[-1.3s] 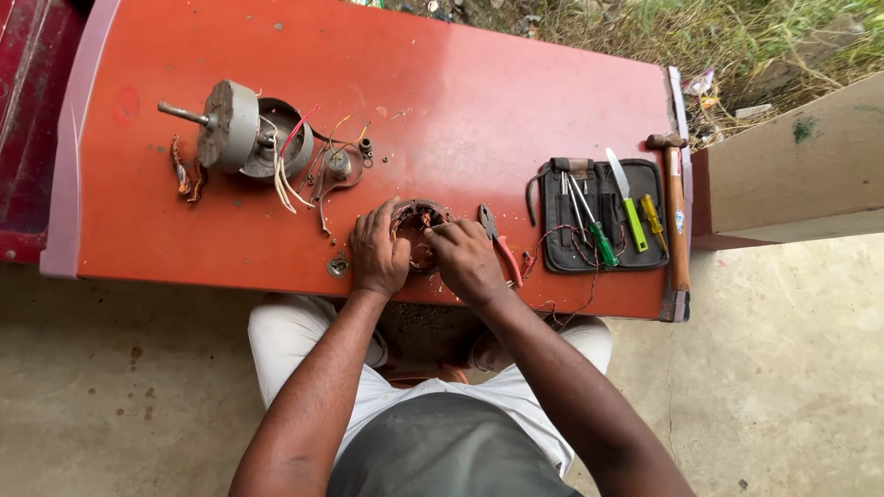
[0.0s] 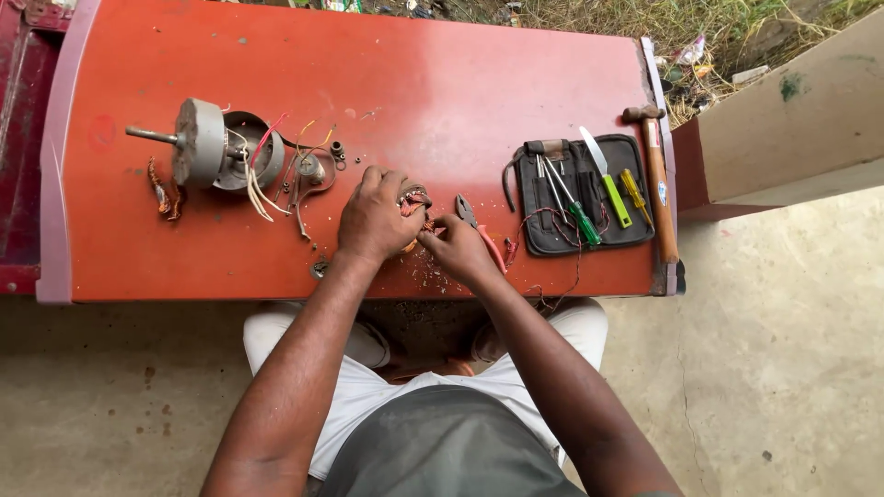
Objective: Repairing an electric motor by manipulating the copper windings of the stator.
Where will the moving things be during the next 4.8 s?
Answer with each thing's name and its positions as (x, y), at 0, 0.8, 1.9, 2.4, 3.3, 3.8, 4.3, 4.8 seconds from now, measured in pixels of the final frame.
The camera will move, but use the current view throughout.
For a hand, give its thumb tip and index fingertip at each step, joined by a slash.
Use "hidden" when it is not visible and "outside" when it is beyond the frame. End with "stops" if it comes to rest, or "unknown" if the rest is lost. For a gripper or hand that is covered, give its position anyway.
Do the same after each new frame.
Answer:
left hand: (416, 206)/(403, 176) (428, 179)/(413, 176) (422, 181)/(410, 176) (425, 183)/(414, 181) (430, 193)/(417, 186) (425, 190)/(414, 187) (430, 202)/(415, 180) (414, 216)/(390, 186)
right hand: (422, 235)/(433, 226) (425, 217)/(431, 227) (422, 223)/(429, 231) (427, 226)/(424, 235) (428, 229)/(441, 236) (428, 223)/(432, 245) (427, 230)/(425, 243) (426, 234)/(424, 248)

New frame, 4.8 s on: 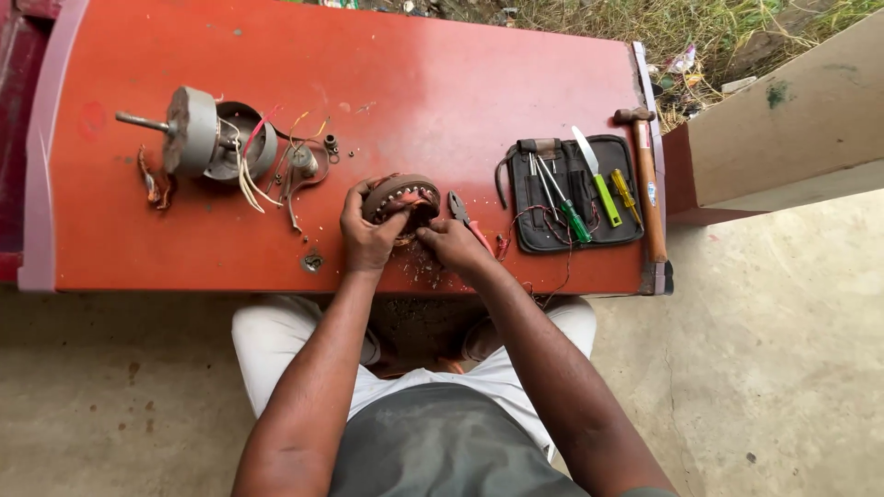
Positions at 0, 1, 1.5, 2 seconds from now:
motor stator with copper windings: (402, 208) (422, 209) (413, 215) (383, 219)
left hand: (409, 209)/(386, 179) (413, 211)/(406, 175) (397, 224)/(399, 216) (377, 201)/(375, 192)
right hand: (421, 228)/(419, 242) (448, 227)/(463, 208) (419, 258)/(439, 219) (459, 253)/(478, 214)

